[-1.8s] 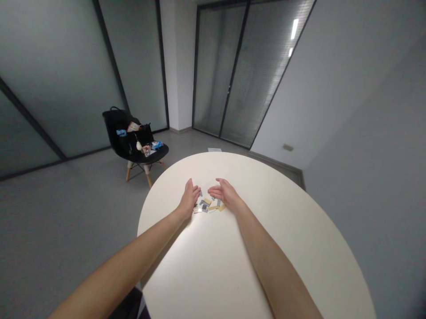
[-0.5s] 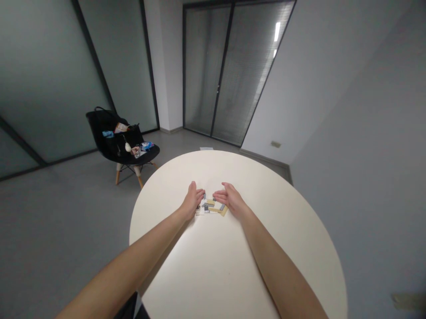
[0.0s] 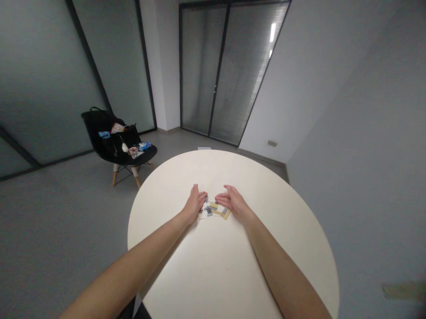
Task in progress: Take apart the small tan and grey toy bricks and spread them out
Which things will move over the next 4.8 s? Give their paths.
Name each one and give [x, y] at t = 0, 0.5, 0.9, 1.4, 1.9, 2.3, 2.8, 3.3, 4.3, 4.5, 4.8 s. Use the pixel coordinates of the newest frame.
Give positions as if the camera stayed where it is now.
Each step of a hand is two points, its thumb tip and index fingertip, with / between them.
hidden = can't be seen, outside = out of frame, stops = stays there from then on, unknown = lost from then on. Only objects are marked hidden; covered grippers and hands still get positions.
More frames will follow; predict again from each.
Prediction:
long flat tan brick: [227, 214] [227, 214] [227, 214] [227, 214] [227, 214] [227, 214] [227, 214] [227, 214] [227, 214] [227, 214] [244, 235]
left hand: [194, 184]/[197, 186] [196, 189]/[204, 191] [201, 195]/[213, 198] [203, 199]/[215, 204] [218, 200]/[218, 206] [220, 200]/[218, 202] [217, 210]/[221, 200] [217, 211]/[220, 202] unknown
right hand: [227, 187]/[224, 187] [234, 195]/[230, 194] [239, 202]/[234, 202] [242, 209]/[237, 209] [243, 205]/[239, 206] [243, 204]/[242, 207] [241, 211]/[242, 201] [241, 212]/[242, 202] [249, 237]/[247, 230] [250, 247]/[247, 236] [248, 246]/[247, 238]

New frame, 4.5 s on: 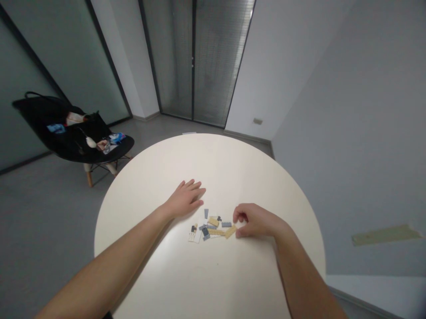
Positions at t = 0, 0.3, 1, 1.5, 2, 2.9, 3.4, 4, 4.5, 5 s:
long flat tan brick: [231, 231] [231, 231] [231, 231] [231, 230] [231, 224] [248, 188] [251, 183] stops
right hand: [240, 236]/[237, 224] [239, 234]/[236, 226] [239, 232]/[235, 225] [242, 231]/[238, 227] [242, 223]/[242, 231] [250, 189]/[251, 190] [256, 186]/[256, 184] [252, 187]/[249, 187] stops

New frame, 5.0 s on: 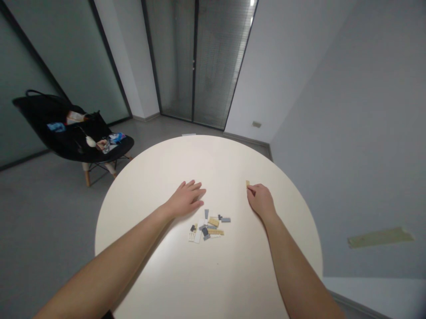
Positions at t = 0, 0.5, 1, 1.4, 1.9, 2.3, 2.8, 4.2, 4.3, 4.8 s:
small white brick: [215, 216] [215, 216] [215, 216] [215, 216] [215, 216] [215, 216] [215, 216] [214, 214] [214, 212] [214, 203]
right hand: [249, 190]/[245, 189] [248, 190]/[246, 188] [248, 190]/[246, 188] [248, 190]/[246, 188] [243, 194]/[239, 195] [236, 200]/[232, 201] [218, 212]/[214, 208] [217, 216]/[216, 216] [216, 214]/[215, 215] [217, 204]/[215, 201]

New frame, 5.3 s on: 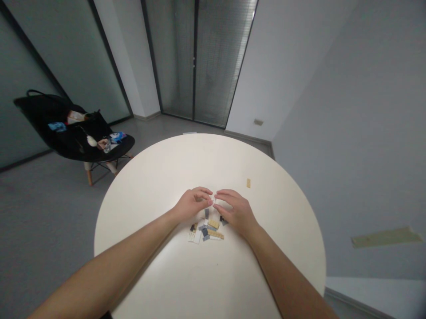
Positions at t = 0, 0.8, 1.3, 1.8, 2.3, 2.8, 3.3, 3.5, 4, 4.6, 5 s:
small white brick: [214, 200] [232, 189] [259, 183] [255, 187] stops
square white brick: hidden [202, 222] [202, 222] [202, 222] [202, 222] [202, 222] [202, 222] [202, 222] [202, 222] [201, 223] [203, 212]
left hand: [212, 201]/[213, 204] [211, 197]/[213, 200] [211, 197]/[212, 201] [211, 197]/[212, 201] [209, 191]/[212, 200] [207, 189]/[212, 200] [208, 189]/[211, 200] [208, 202]/[210, 204] [199, 228]/[204, 221] [198, 230]/[204, 222] [205, 216]/[203, 212]
right hand: [216, 205]/[214, 198] [234, 193]/[232, 191] [260, 185]/[260, 182] [256, 189]/[255, 188] [257, 188]/[254, 187] [257, 188]/[253, 186] [257, 188]/[253, 186] [257, 188]/[252, 186] [259, 187]/[257, 189] [243, 201]/[241, 204] [234, 201]/[230, 203]

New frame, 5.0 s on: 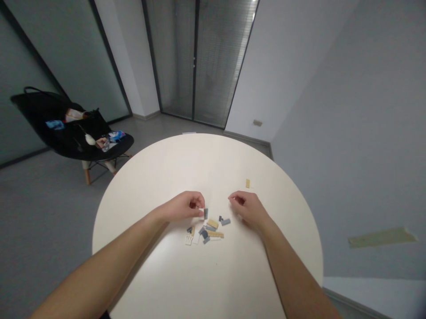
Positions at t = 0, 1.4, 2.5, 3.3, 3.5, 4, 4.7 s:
square white brick: [202, 211] [230, 195] [247, 191] stops
flat white brick: [196, 238] [196, 238] [196, 238] [198, 235] [197, 235] [197, 233] [201, 224]
left hand: [204, 215]/[202, 211] [209, 208]/[204, 207] [207, 210]/[204, 210] [195, 246]/[200, 229] [193, 249]/[199, 229] [192, 242]/[198, 231] [200, 227]/[199, 225]
right hand: [233, 201]/[229, 202] [230, 200]/[230, 193] [247, 195]/[248, 191] stops

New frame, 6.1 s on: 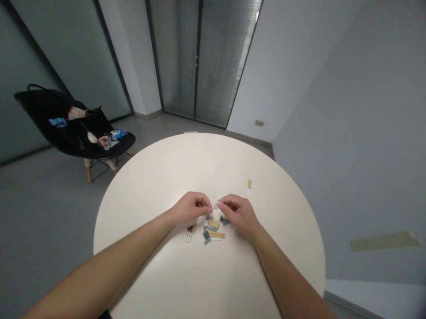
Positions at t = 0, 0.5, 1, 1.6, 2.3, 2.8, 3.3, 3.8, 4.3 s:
flat white brick: [216, 206] [248, 188] [256, 192] stops
small grey brick: [208, 216] [208, 216] [208, 216] [208, 216] [208, 216] [207, 213] [207, 213] [197, 217] [187, 220]
left hand: [212, 211]/[210, 211] [208, 205]/[206, 206] [208, 204]/[205, 205] [208, 204]/[206, 206] [207, 207]/[208, 208] [209, 215]/[210, 212] [209, 219]/[211, 213] [206, 216]/[207, 219] [183, 220]/[189, 213]
right hand: [219, 205]/[218, 207] [250, 186]/[250, 188] [260, 190]/[259, 190] [256, 193]/[255, 192] [257, 191]/[256, 192] stops

